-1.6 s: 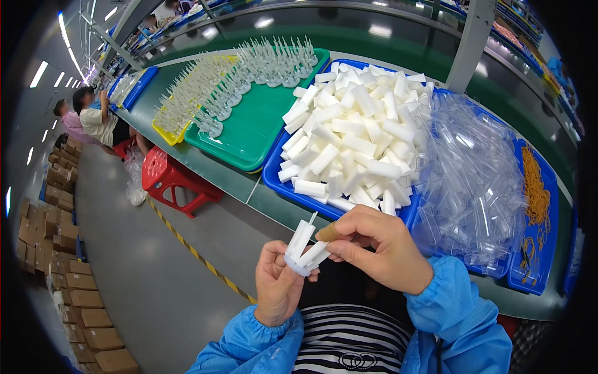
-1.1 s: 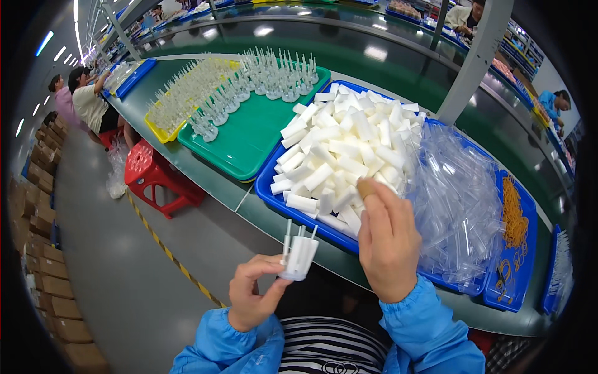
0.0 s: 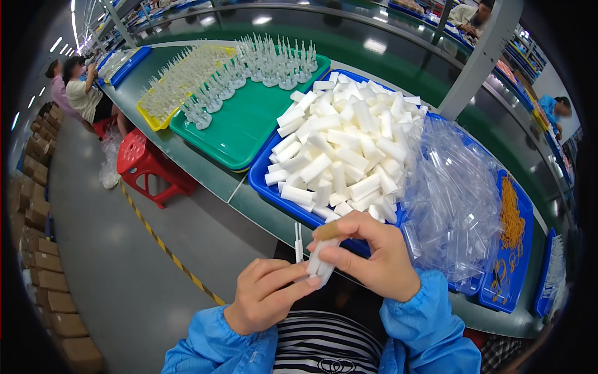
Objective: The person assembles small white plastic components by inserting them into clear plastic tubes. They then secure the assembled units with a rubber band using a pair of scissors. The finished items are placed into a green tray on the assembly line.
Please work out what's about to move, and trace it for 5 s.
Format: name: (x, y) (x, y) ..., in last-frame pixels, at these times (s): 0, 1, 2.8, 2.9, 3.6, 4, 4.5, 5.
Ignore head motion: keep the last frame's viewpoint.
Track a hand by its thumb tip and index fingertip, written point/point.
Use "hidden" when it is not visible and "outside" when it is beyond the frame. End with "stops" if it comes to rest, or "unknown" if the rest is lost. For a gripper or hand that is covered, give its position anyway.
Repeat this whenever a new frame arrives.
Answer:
pronged plastic holder with white foam pieces: (315, 264) (306, 252) (304, 251) (305, 251) (304, 258) (298, 256) (293, 243) (292, 249)
white foam piece: hidden hidden (320, 202) (320, 202) (312, 230) hidden hidden hidden
left hand: (306, 285)/(311, 279) (300, 276)/(306, 269) (305, 276)/(310, 269) (305, 276)/(310, 268) (294, 293)/(313, 280) (288, 277)/(282, 274) (291, 269)/(267, 240) (277, 269)/(270, 235)
right hand: (324, 256)/(321, 229) (338, 245)/(337, 220) (330, 208)/(326, 185) (331, 208)/(327, 187) (318, 231)/(319, 210) (301, 265)/(303, 227) (311, 257)/(316, 230) (305, 259)/(306, 230)

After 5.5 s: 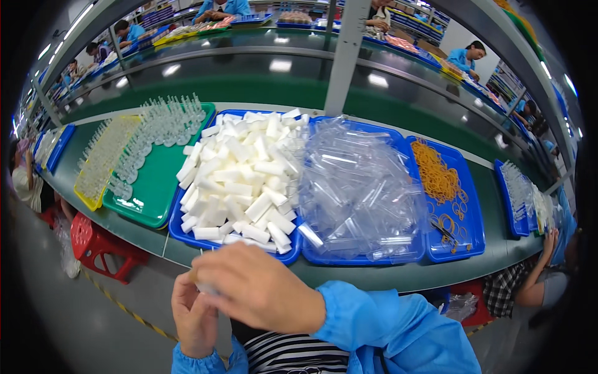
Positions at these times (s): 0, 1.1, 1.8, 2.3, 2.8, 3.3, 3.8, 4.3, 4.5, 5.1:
pronged plastic holder with white foam pieces: (207, 283) (321, 289) (350, 310) (346, 308) (366, 292) (380, 280) (358, 278) (364, 276) (361, 279) (371, 293)
clear plastic tube: hidden (402, 276) (381, 279) (393, 277) (409, 274) (427, 269) (395, 273) (398, 272) (390, 278) (386, 301)
left hand: (206, 297)/(199, 273) (318, 309)/(323, 293) (343, 323)/(358, 312) (336, 319)/(344, 307) (357, 307)/(362, 289) (375, 294)/(381, 273) (359, 290)/(363, 272) (367, 294)/(371, 272) (359, 299)/(364, 274) (357, 315)/(357, 279)
right hand: (218, 301)/(205, 277) (403, 280)/(412, 261) (377, 300)/(380, 280) (399, 285)/(400, 265) (392, 286)/(400, 271) (421, 267)/(443, 247) (381, 280)/(410, 258) (386, 276)/(405, 254) (378, 285)/(398, 259) (374, 314)/(385, 287)

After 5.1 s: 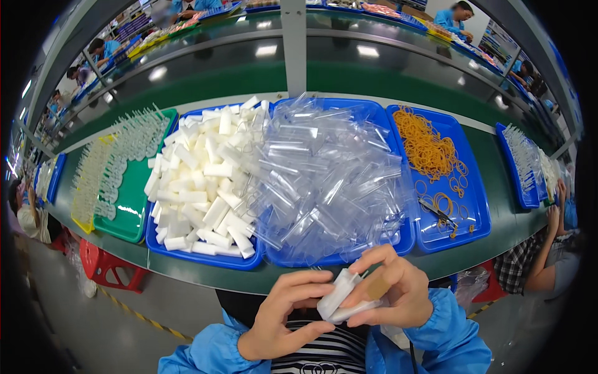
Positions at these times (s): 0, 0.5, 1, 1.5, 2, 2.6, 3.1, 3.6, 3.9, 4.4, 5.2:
pronged plastic holder with white foam pieces: (344, 299) (297, 296) (337, 293) (342, 279) (336, 290) (352, 290) (362, 297) (366, 319) (333, 306) (331, 293) (345, 305)
clear plastic tube: hidden (335, 271) (351, 274) (365, 276) hidden hidden (371, 338) (385, 327) (400, 315) (374, 292) (380, 300)
left hand: (330, 322)/(325, 284) (279, 317)/(266, 285) (316, 309)/(317, 287) (326, 298)/(329, 282) (313, 306)/(320, 289) (326, 304)/(341, 295) (344, 318)/(344, 287) (345, 336)/(356, 317) (320, 325)/(326, 305) (324, 313)/(329, 295) (338, 321)/(337, 294)
right hand: (347, 323)/(358, 295) (353, 292)/(355, 278) (379, 283)/(377, 266) (371, 283)/(371, 267) (379, 293)/(379, 276) (471, 306)/(473, 301) (377, 337)/(367, 334) (374, 360)/(373, 352) (399, 329)/(401, 300) (369, 296)/(386, 273) (376, 303)/(389, 284)

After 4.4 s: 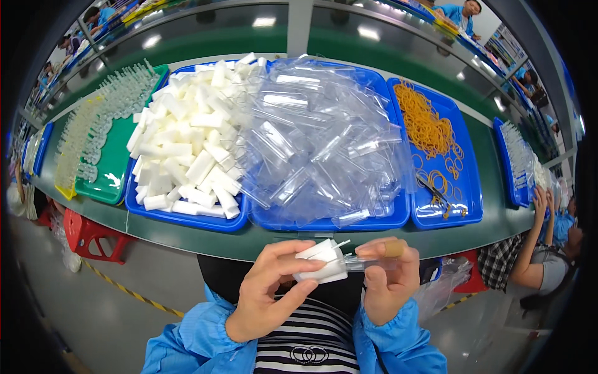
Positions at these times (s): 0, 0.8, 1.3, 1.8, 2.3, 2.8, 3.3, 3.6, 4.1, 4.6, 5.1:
pronged plastic holder with white foam pieces: (321, 263) (335, 277) (340, 283) (338, 276) (336, 272) (355, 280) (332, 298) (263, 289) (276, 282) (322, 274) (325, 270)
clear plastic tube: (368, 264) (374, 274) (374, 277) (371, 281) (369, 282) (376, 283) (339, 304) hidden hidden hidden hidden
clear plastic tube: (291, 243) (291, 243) (291, 243) (291, 243) (291, 243) (291, 243) (291, 243) (291, 243) (327, 259) (371, 276) (364, 275)
left hand: (313, 285)/(319, 264) (326, 295)/(328, 265) (334, 297)/(340, 272) (331, 293)/(339, 276) (338, 284)/(344, 268) (336, 298)/(340, 275) (315, 320)/(319, 288) (244, 310)/(243, 283) (259, 304)/(252, 278) (319, 296)/(324, 274) (330, 286)/(332, 268)
right hand: (363, 268)/(381, 246) (369, 277)/(382, 258) (366, 283)/(383, 266) (364, 283)/(375, 265) (360, 281)/(374, 267) (377, 282)/(399, 256) (337, 317)/(349, 291) (309, 277)/(303, 251) (319, 269)/(312, 248) (349, 285)/(378, 258) (344, 280)/(372, 258)

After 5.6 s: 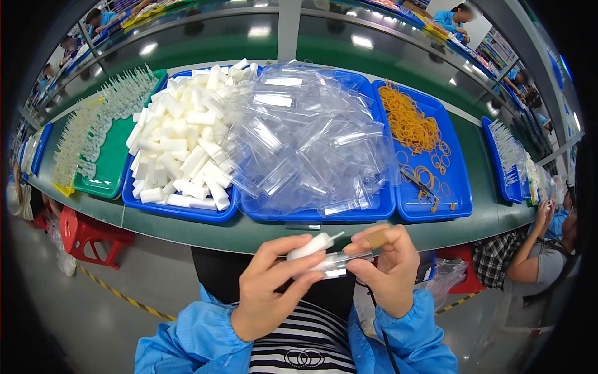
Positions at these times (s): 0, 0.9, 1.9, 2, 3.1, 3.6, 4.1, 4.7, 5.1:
pronged plastic holder with white foam pieces: (315, 257) (282, 279) (279, 262) (293, 264) (306, 262) (301, 264) (302, 263) (329, 254) (345, 265)
clear plastic tube: (303, 226) (303, 226) (359, 249) (343, 251) (339, 260) (335, 263) (333, 266) (342, 255) hidden
left hand: (317, 275)/(322, 253) (274, 301)/(274, 274) (270, 285)/(273, 266) (281, 286)/(285, 266) (302, 277)/(303, 260) (302, 278)/(302, 260) (304, 281)/(307, 259) (321, 283)/(324, 243) (335, 297)/(335, 248)
right hand: (343, 265)/(362, 241) (317, 277)/(320, 257) (345, 260)/(361, 225) (332, 263)/(354, 222) (332, 268)/(344, 248) (325, 273)/(339, 252) (326, 275)/(334, 253) (322, 277)/(360, 223) (328, 282)/(361, 241)

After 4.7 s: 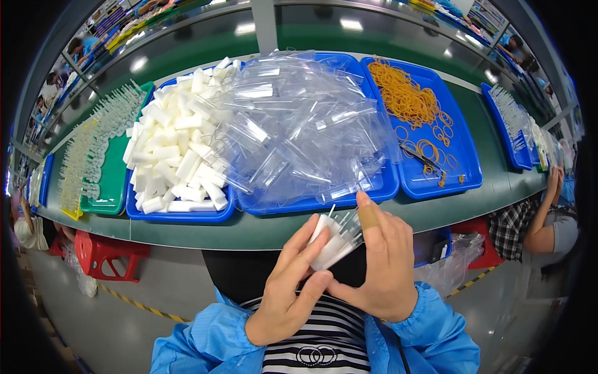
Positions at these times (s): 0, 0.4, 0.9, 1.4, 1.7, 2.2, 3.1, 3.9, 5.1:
pronged plastic holder with white foam pieces: (332, 243) (350, 253) (342, 276) (297, 251) (300, 256) (318, 260) (326, 259) (325, 263) (351, 258)
clear plastic tube: hidden hidden hidden (338, 218) (334, 218) (364, 268) (364, 244) (356, 259) (357, 260)
left hand: (327, 274)/(326, 232) (343, 288)/(338, 236) (332, 292)/(334, 256) (298, 273)/(296, 247) (298, 280)/(296, 254) (319, 289)/(318, 254) (322, 281)/(326, 253) (321, 279)/(327, 259) (345, 292)/(343, 244)
right hand: (327, 268)/(360, 208) (335, 272)/(363, 226) (333, 297)/(355, 258) (370, 238)/(382, 227) (342, 231)/(343, 207) (353, 277)/(355, 254) (355, 258)/(369, 213) (347, 270)/(360, 243) (338, 274)/(359, 227)

